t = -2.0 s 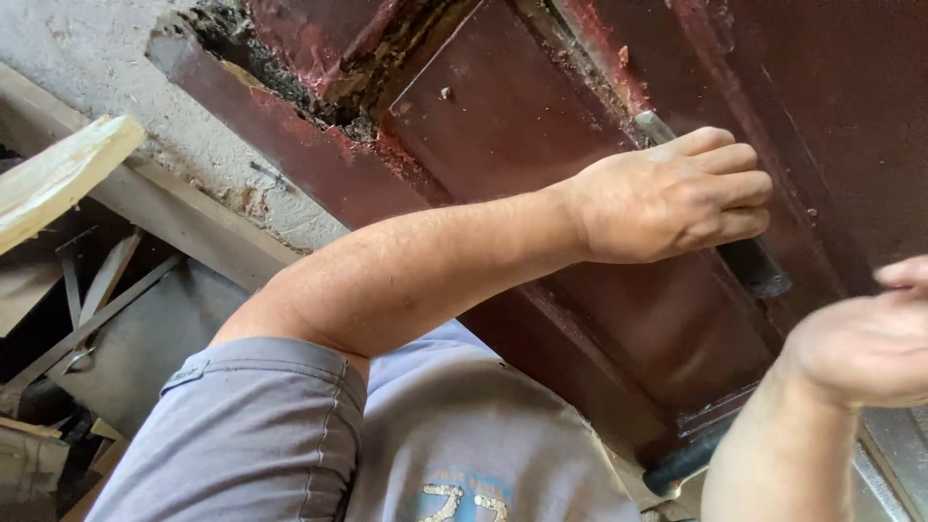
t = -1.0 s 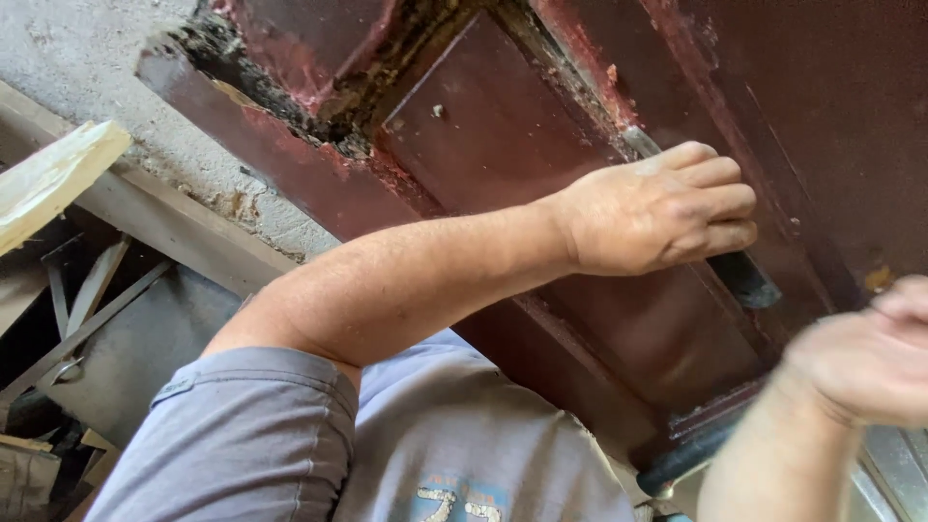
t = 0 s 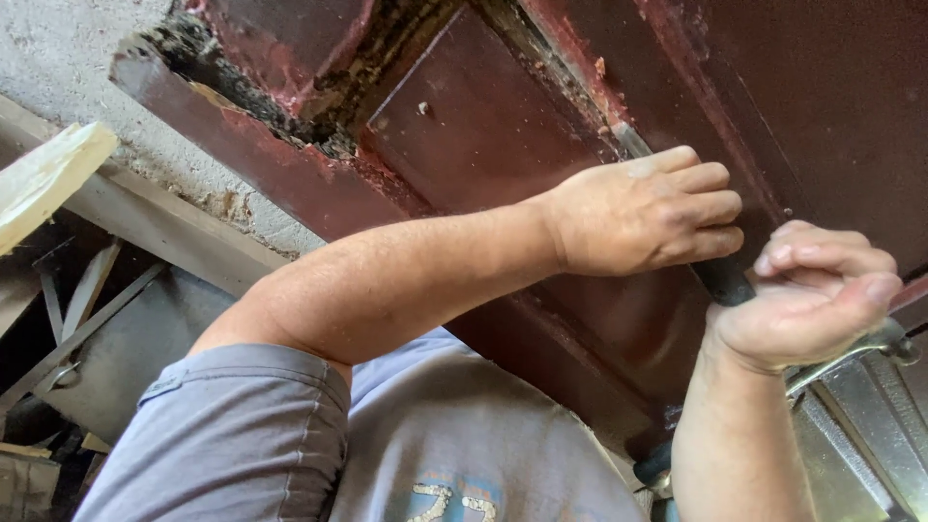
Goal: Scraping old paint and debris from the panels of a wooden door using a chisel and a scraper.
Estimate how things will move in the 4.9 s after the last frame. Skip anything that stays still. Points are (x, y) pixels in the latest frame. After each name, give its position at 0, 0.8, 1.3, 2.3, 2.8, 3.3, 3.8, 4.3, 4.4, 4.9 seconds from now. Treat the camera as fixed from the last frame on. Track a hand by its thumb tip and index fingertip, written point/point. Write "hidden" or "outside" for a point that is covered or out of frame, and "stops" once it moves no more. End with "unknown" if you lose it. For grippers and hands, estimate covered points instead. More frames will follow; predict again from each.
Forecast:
black-handled chisel: (682, 215) (684, 212) (682, 213) (680, 205) (673, 199) (668, 203) (659, 188) (655, 163) (656, 166) (677, 356)
left hand: (719, 248)/(724, 239) (723, 241)/(735, 233) (723, 251)/(724, 243) (723, 231)/(728, 228) (715, 228)/(717, 221) (716, 241)/(716, 235) (712, 224)/(716, 217) (705, 189)/(707, 179) (705, 188)/(717, 182) (715, 392)/(706, 390)
right hand: (887, 294)/(804, 261) (913, 295)/(815, 257) (876, 289)/(791, 266) (896, 287)/(809, 245) (905, 284)/(829, 258) (853, 276)/(768, 252) (845, 245)/(758, 236) (878, 221)/(783, 193) (877, 228)/(782, 197) (807, 381)/(743, 337)

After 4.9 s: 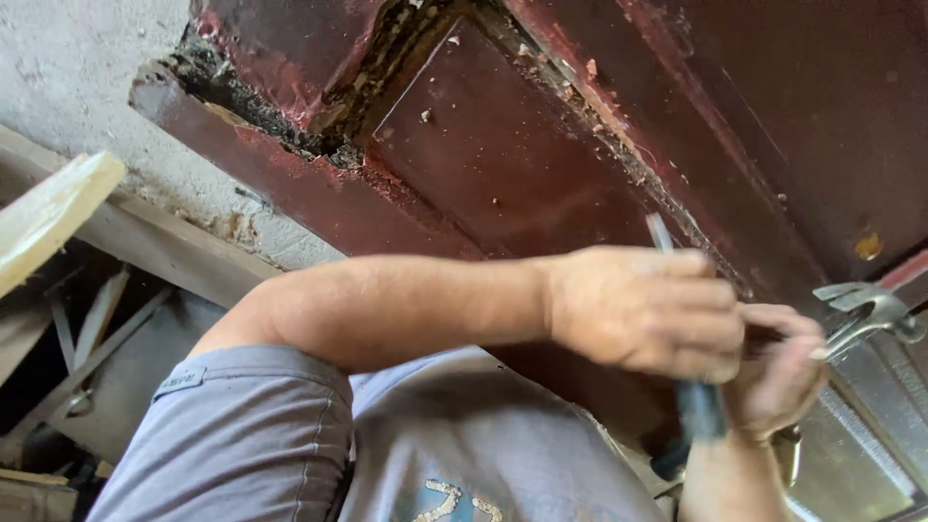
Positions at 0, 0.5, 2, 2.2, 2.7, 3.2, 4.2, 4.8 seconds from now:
black-handled chisel: (686, 331) (566, 434) (484, 136) (469, 79) (474, 52) (537, 87) (556, 126) (573, 132)
left hand: (725, 361)/(717, 362) (574, 469)/(624, 431) (418, 141)/(419, 108) (430, 92)/(431, 40) (447, 69)/(442, 7) (508, 106)/(491, 57) (528, 130)/(530, 78) (537, 134)/(549, 84)
right hand: (815, 353)/(749, 317) (645, 389)/(613, 375) (429, 148)/(444, 82) (423, 57)/outside (447, 38)/outside (533, 49)/outside (549, 94)/(551, 46) (566, 103)/(576, 57)

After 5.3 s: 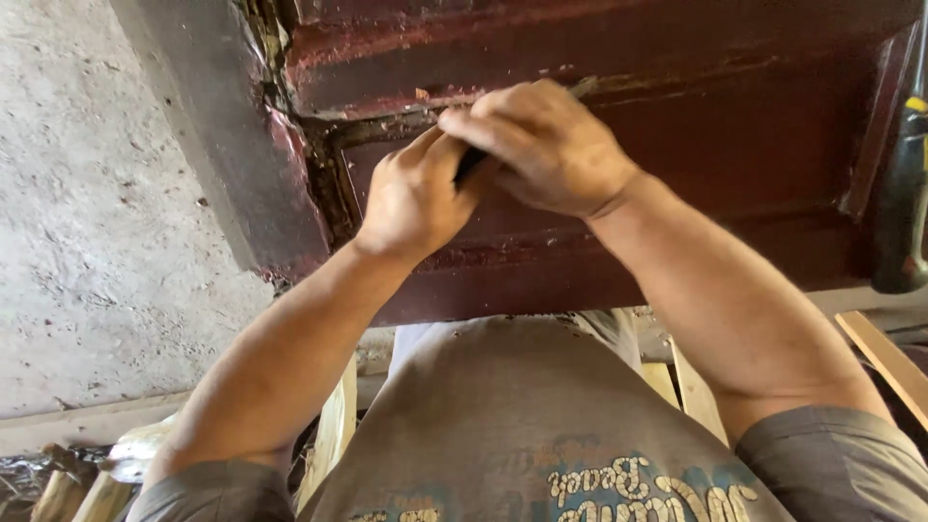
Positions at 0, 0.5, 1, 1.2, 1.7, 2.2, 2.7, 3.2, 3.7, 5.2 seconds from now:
black-handled chisel: (505, 139) (496, 138) (510, 132) (463, 150) (511, 128) (497, 133) (511, 130) (570, 120) (642, 103) (586, 178)
left hand: (481, 159)/(471, 123) (482, 157)/(456, 131) (497, 154)/(471, 126) (438, 160)/(426, 149) (492, 153)/(472, 127) (481, 147)/(465, 152) (492, 152)/(477, 152) (552, 139)/(531, 138) (625, 126)/(600, 102) (556, 217)/(533, 179)
right hand: (471, 130)/(450, 115) (470, 129)/(441, 116) (483, 127)/(457, 109) (440, 150)/(402, 134) (485, 122)/(459, 105) (469, 142)/(435, 119) (481, 144)/(451, 120) (535, 131)/(514, 104) (610, 102)/(599, 76) (608, 221)/(590, 161)

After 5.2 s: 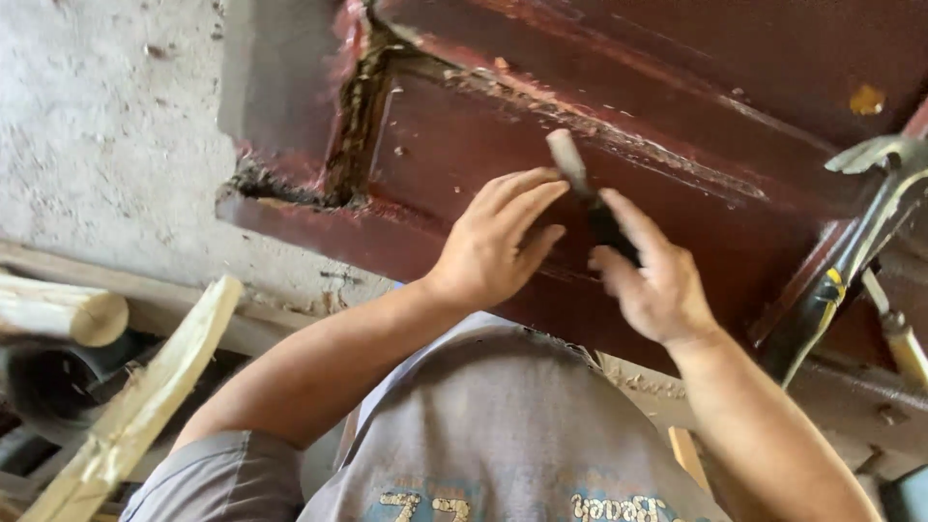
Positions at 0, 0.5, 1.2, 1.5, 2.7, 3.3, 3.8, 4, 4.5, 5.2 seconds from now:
black-handled chisel: (596, 207) (638, 184) (646, 175) (627, 170) (625, 181) (590, 160) (579, 159) (579, 159) (558, 143) (552, 148)
left hand: (564, 225)/(565, 181) (612, 232)/(617, 177) (595, 208)/(614, 165) (584, 207)/(605, 161) (587, 208)/(596, 162) (568, 192)/(570, 144) (559, 190)/(558, 141) (564, 189)/(556, 139) (554, 183)/(547, 124) (545, 176)/(532, 127)
right hand: (596, 252)/(605, 195) (650, 218)/(652, 173) (658, 210)/(657, 168) (642, 207)/(640, 166) (627, 218)/(628, 174) (592, 196)/(588, 153) (580, 199)/(573, 156) (580, 200)/(577, 157) (556, 189)/(547, 144) (544, 188)/(535, 144)

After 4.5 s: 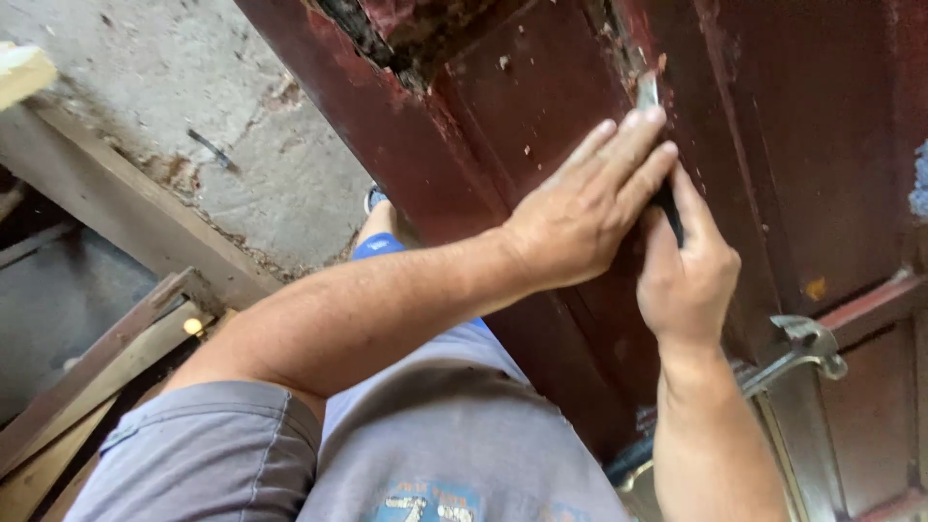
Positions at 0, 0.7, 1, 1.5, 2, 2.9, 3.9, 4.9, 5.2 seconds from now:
black-handled chisel: (658, 168) (653, 169) (660, 232) (629, 368) (669, 373) (669, 373) (702, 304) (768, 451) (768, 451)
wooden-handled chisel: (715, 457) (715, 457) (715, 457) (715, 457) (715, 457) (714, 440) (614, 335) (645, 356) (662, 307)
left hand: (627, 203)/(673, 145) (629, 191)/(664, 136) (618, 209)/(688, 145) (631, 250)/(730, 208) (631, 283)/(694, 276) (793, 458)/(786, 428) (611, 263)/(607, 264) (668, 295)/(664, 298) (712, 234)/(713, 239)
right hand: (659, 211)/(675, 163) (649, 202)/(667, 155) (656, 279)/(691, 236) (623, 389)/(654, 371) (715, 452)/(737, 454) (743, 475)/(780, 491) (728, 345)/(744, 331) (805, 459)/(804, 442) (670, 370)/(681, 330)

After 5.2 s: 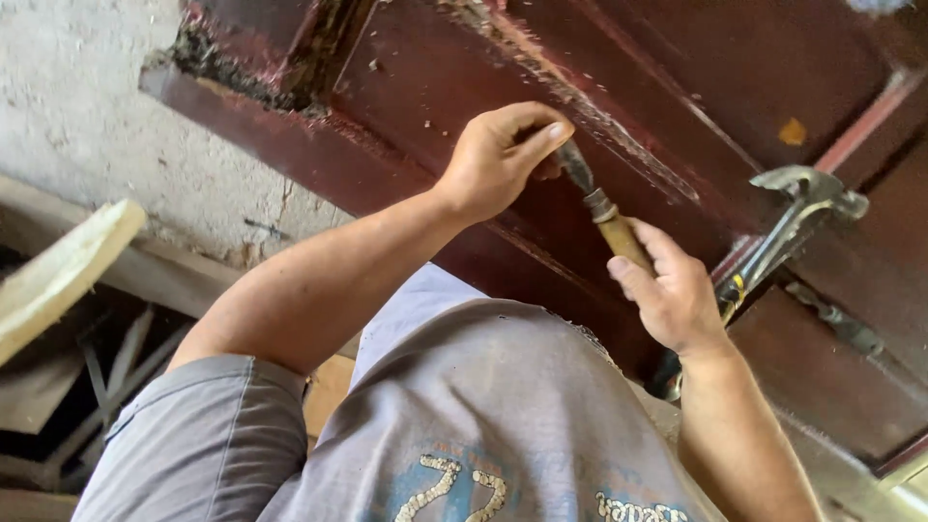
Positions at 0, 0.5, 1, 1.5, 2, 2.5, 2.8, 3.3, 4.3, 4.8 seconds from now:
wooden-handled chisel: (603, 209) (591, 157) (577, 138) (574, 148) (558, 133) (546, 133) (553, 138) (540, 132) (512, 102) (518, 102)
left hand: (566, 126)/(575, 130) (560, 156)/(584, 123) (544, 149)/(573, 108) (540, 147)/(565, 105) (529, 142)/(549, 88) (522, 140)/(534, 81) (526, 145)/(544, 86) (517, 145)/(531, 81) (506, 134)/(506, 58) (512, 139)/(511, 55)
right hand: (612, 261)/(618, 223) (611, 204)/(620, 163) (594, 192)/(600, 149) (584, 210)/(593, 157) (570, 191)/(574, 140) (559, 184)/(565, 134) (563, 193)/(572, 144) (551, 181)/(554, 126) (516, 157)/(516, 102) (529, 160)/(533, 105)

